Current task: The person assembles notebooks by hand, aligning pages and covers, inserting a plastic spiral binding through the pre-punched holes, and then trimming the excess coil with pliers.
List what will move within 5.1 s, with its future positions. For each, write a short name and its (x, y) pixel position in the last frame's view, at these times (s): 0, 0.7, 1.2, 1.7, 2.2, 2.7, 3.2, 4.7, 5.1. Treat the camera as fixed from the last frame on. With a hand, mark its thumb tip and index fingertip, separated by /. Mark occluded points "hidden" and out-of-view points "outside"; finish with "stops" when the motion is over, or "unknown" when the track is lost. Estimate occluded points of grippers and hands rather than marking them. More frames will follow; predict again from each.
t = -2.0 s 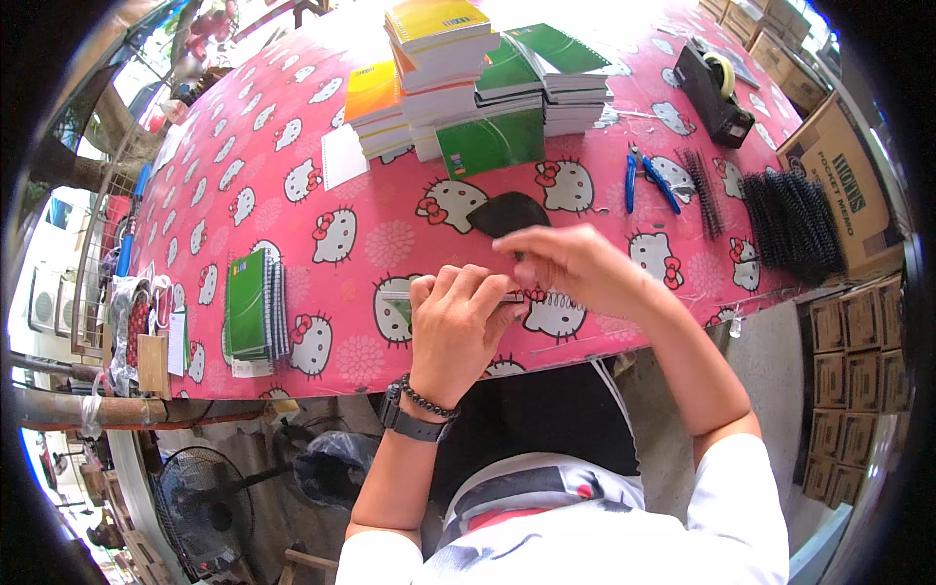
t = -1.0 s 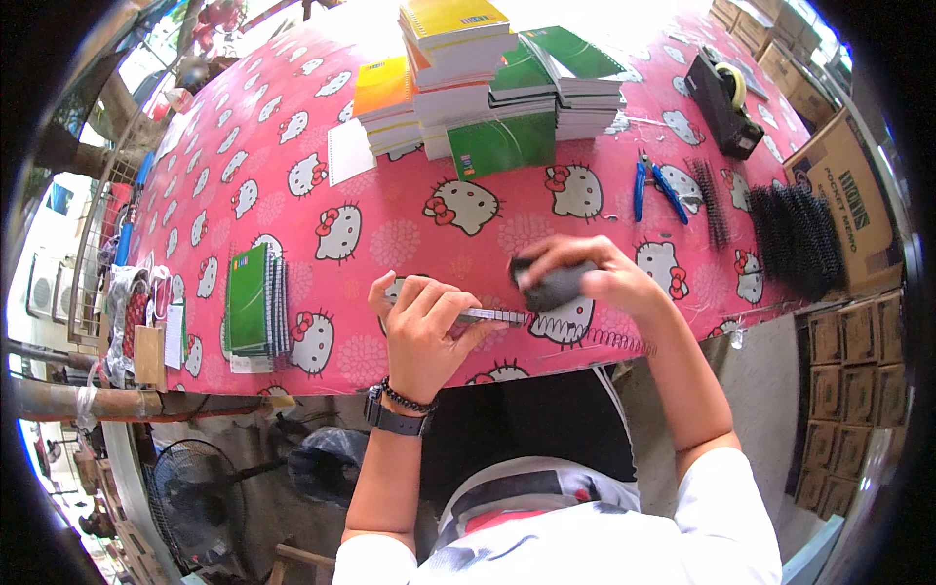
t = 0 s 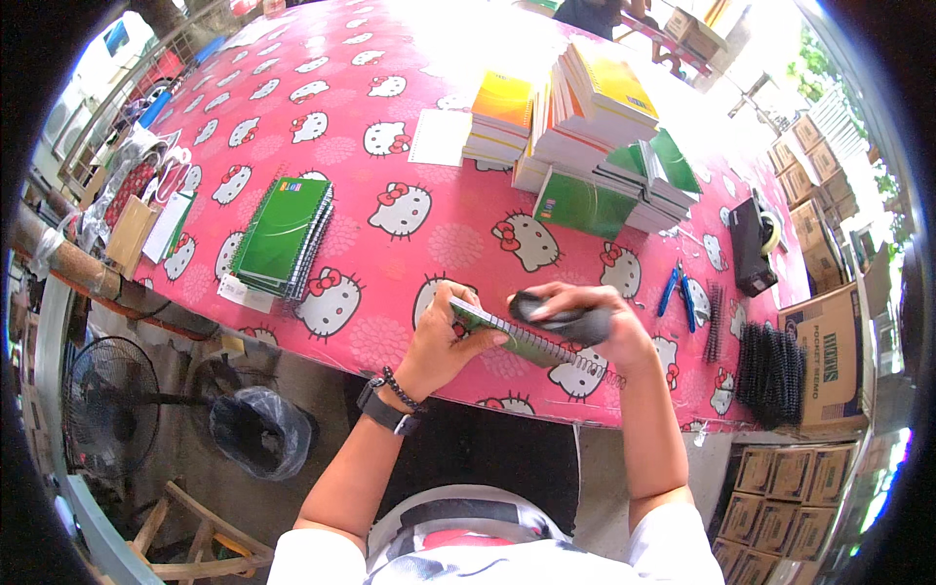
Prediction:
black rubber pad: (563, 319) (561, 259) (603, 277) stops
green pocket notebook: (507, 335) (504, 336) (532, 344) (541, 347) (531, 348) (454, 307) (186, 182) (278, 222) (278, 222)
green pocket notebook: hidden hidden hidden hidden hidden hidden hidden (506, 295) (501, 321)
black spiral coil: (553, 348) (527, 340) (559, 333) (568, 346) (558, 345) (505, 315) (226, 199) hidden hidden
left hand: (496, 338)/(470, 309) (502, 340)/(469, 307) (515, 337)/(510, 321) (524, 344)/(523, 331) (518, 345)/(515, 331) (420, 294)/(399, 258) (176, 157)/(188, 141) (496, 307)/(487, 271) (484, 320)/(495, 285)
right hand: (576, 326)/(537, 304) (547, 285)/(559, 244) (534, 343)/(548, 310) (537, 361)/(559, 331) (528, 358)/(553, 333) (556, 321)/(585, 264) (591, 322)/(592, 310) (548, 303)/(557, 288) (530, 307)/(534, 297)

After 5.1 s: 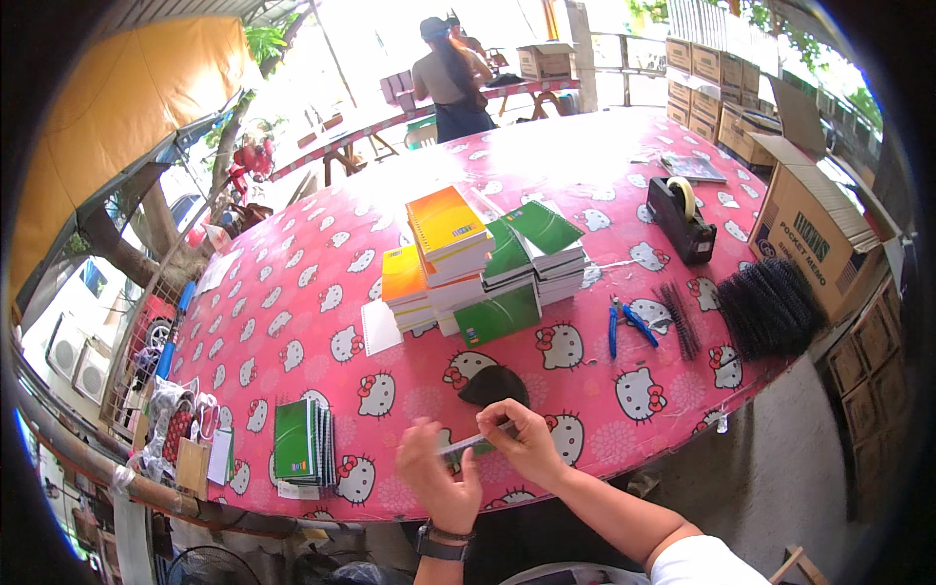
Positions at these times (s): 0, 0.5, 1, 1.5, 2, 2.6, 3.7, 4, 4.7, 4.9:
black rubber pad: (496, 386) (496, 386) (496, 386) (496, 386) (496, 386) (496, 386) (553, 422) (524, 440) (501, 442) (497, 433)
green pocket notebook: (465, 445) (487, 437) (490, 436) (490, 441) (489, 443) (485, 446) (484, 452) (478, 454) (470, 453) (486, 458)
black spiral coil: hidden hidden (667, 316) (557, 427) (551, 423) (550, 432) (576, 448) (566, 453) (549, 456) (530, 457)
left hand: (455, 449)/(441, 425) (477, 446)/(487, 424) (486, 442)/(491, 425) (503, 441)/(491, 433) (499, 443)/(488, 438) (519, 451)/(506, 429) (503, 453)/(480, 447) (501, 456)/(480, 453) (490, 460)/(455, 443) (493, 461)/(456, 447)
right hand: (485, 424)/(484, 415) (675, 313)/(686, 305) (668, 298)/(674, 286) (544, 424)/(533, 408) (533, 434)/(527, 422) (528, 438)/(507, 404) (578, 426)/(532, 418) (554, 446)/(527, 429) (511, 437)/(491, 428) (495, 437)/(487, 425)

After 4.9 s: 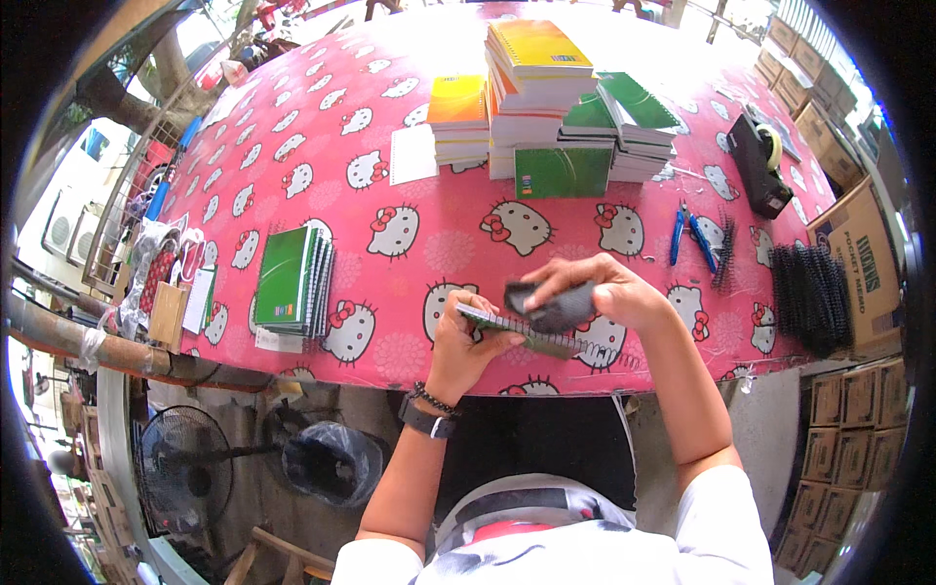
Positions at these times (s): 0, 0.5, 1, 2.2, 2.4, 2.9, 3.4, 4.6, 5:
black rubber pad: (553, 304) (528, 261) (519, 262) stops
green pocket notebook: (515, 332) (517, 330) (552, 325) (502, 329) (309, 296) (301, 267) (287, 268) stops
green pocket notebook: hidden hidden hidden hidden hidden hidden hidden (514, 340) (536, 339)
black spiral coil: (563, 344) (538, 331) (549, 306) (511, 302) (326, 269) hidden hidden hidden hidden
left hand: (519, 337)/(482, 310) (516, 339)/(483, 308) (527, 320)/(506, 305) (462, 313)/(454, 299) (252, 231)/(262, 225) (319, 251)/(276, 226) (318, 285)/(282, 226) (503, 352)/(488, 323) (529, 351)/(556, 334)
right hand: (545, 309)/(528, 292) (530, 284)/(528, 242) (535, 319)/(531, 288) (518, 344)/(520, 279) (562, 298)/(572, 237) (551, 311)/(558, 261) (547, 242)/(557, 197) (563, 324)/(561, 318) (596, 292)/(589, 278)

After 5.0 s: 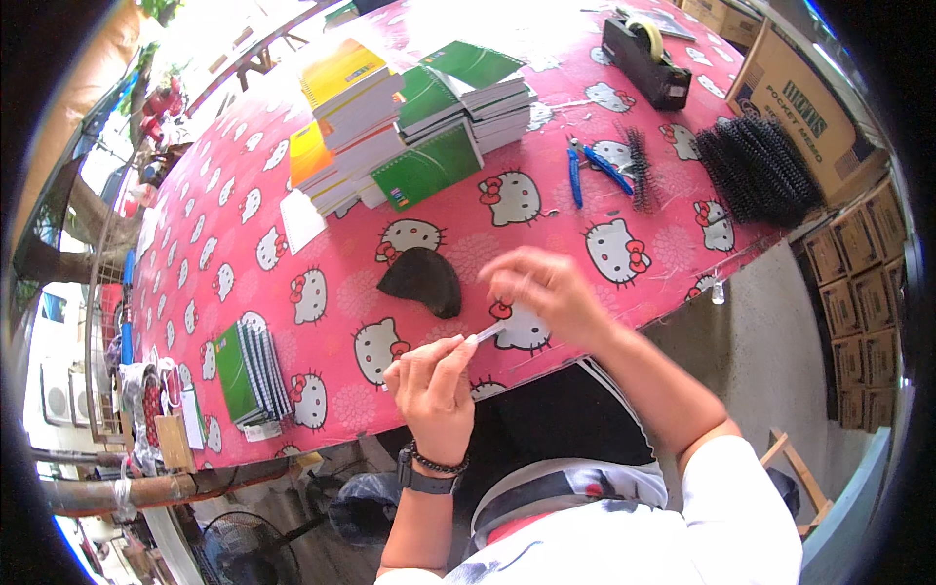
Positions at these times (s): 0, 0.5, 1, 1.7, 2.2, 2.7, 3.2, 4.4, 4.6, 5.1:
black rubber pad: (423, 279) (423, 279) (423, 279) (423, 279) (423, 279) (423, 279) (423, 279) (423, 279) (423, 279) (420, 299)
green pocket notebook: (461, 348) (467, 342) (471, 339) (471, 340) (472, 339) (467, 337) (467, 345) (445, 361) stops
black spiral coil: hidden hidden hidden hidden (650, 185) (631, 190) (533, 314) (525, 343) (557, 349) (553, 350)
left hand: (462, 360)/(475, 337) (467, 355)/(472, 342) (469, 350)/(470, 341) (466, 350)/(471, 341) (468, 350)/(471, 341) (470, 345)/(468, 326) (470, 353)/(470, 335) (504, 363)/(491, 343) (509, 358)/(494, 341) (506, 369)/(493, 348)
right hand: (505, 277)/(496, 265) (654, 152)/(655, 131) (664, 156)/(670, 131) (652, 164)/(653, 143) (645, 171)/(644, 151) (634, 213)/(611, 180) (531, 331)/(510, 312) (518, 355)/(475, 309) (492, 319)/(461, 286) (450, 328)/(394, 285)

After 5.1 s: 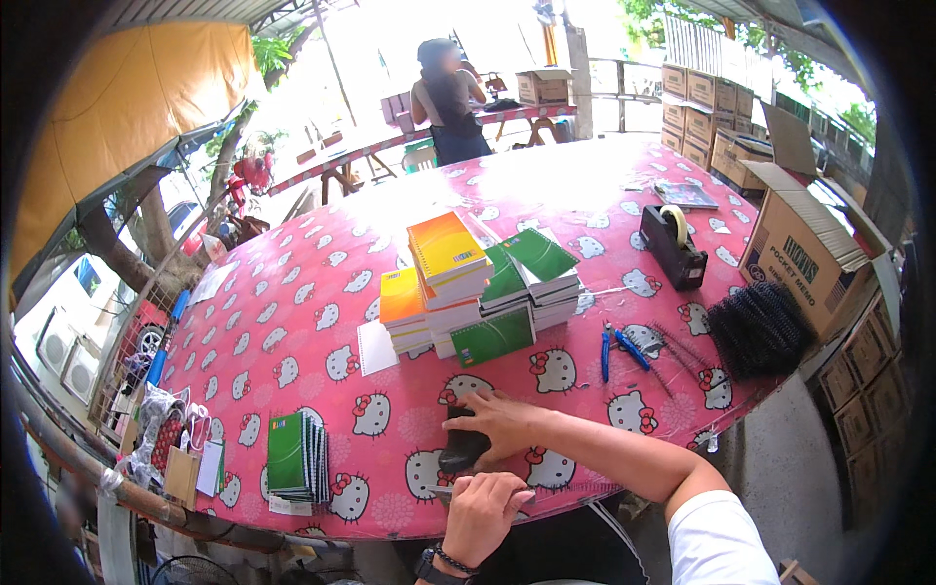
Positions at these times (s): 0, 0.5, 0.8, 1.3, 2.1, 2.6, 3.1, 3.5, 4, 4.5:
black rubber pad: (465, 439) (534, 428) (544, 464) (524, 462) (508, 456) (510, 455) (510, 456) (540, 400) (526, 441) (496, 459)
green pocket notebook: (480, 490) (494, 490) (495, 497) (481, 494) (489, 486) (479, 475) (487, 480) (485, 467) (483, 476) (478, 476)
black spiral coil: (570, 487) (577, 481) (572, 489) (557, 491) (540, 478) (527, 470) (515, 462) (505, 455) (542, 465) (536, 466)
left hand: (531, 498)/(524, 481) (517, 495)/(500, 483) (507, 496)/(496, 490) (496, 489)/(453, 456) (463, 485)/(452, 477) (452, 464)/(449, 457) (458, 465)/(458, 460) (452, 474)/(451, 465) (467, 480)/(454, 470) (471, 479)/(456, 471)
right hand: (485, 466)/(445, 423) (545, 449)/(520, 427) (555, 485)/(528, 462) (532, 485)/(509, 461) (517, 479)/(491, 450) (527, 494)/(502, 460) (530, 490)/(503, 462) (541, 432)/(536, 394) (535, 443)/(511, 442) (509, 459)/(489, 458)

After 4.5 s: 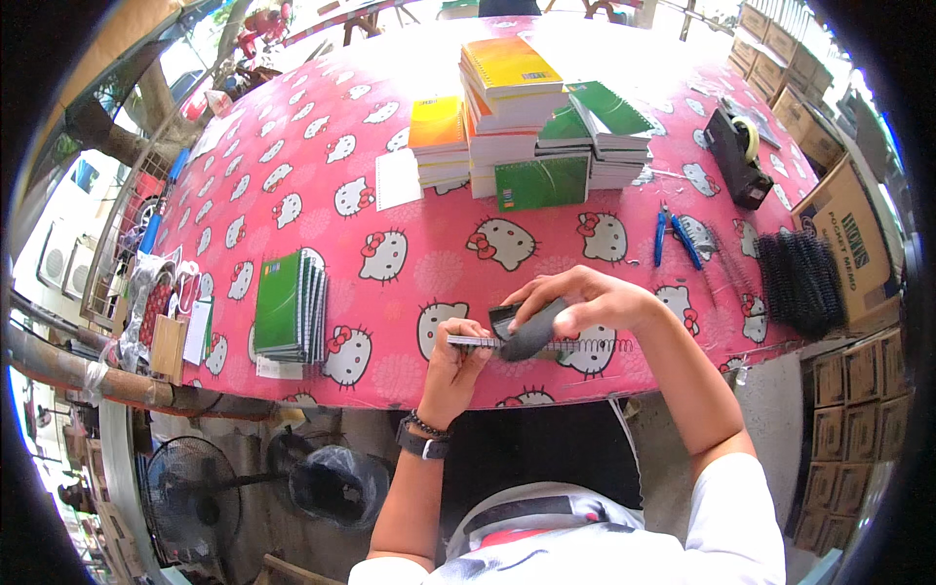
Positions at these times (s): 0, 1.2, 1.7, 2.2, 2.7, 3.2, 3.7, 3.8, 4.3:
black rubber pad: (529, 329) (541, 263) stops
green pocket notebook: (497, 347) (522, 349) (517, 353) (538, 388) (503, 356) (218, 313) (278, 311) (289, 300) (289, 300)
black spiral coil: (563, 345) (535, 329) (529, 340) (559, 376) (385, 341) (239, 302) (300, 304) (311, 295) (311, 295)
left hand: (490, 348)/(473, 337) (501, 338)/(489, 322) (500, 353)/(491, 335) (502, 357)/(496, 347) (494, 345)/(455, 315) (188, 301)/(186, 281) (280, 308)/(253, 269) (306, 310)/(257, 276) (246, 339)/(257, 312)
right hand: (554, 331)/(523, 326) (523, 331)/(515, 309) (504, 359)/(519, 327) (501, 360)/(515, 342) (512, 334)/(521, 320) (585, 307)/(584, 289) (596, 320)/(593, 311) (592, 318)/(590, 309) (321, 245)/(323, 235)

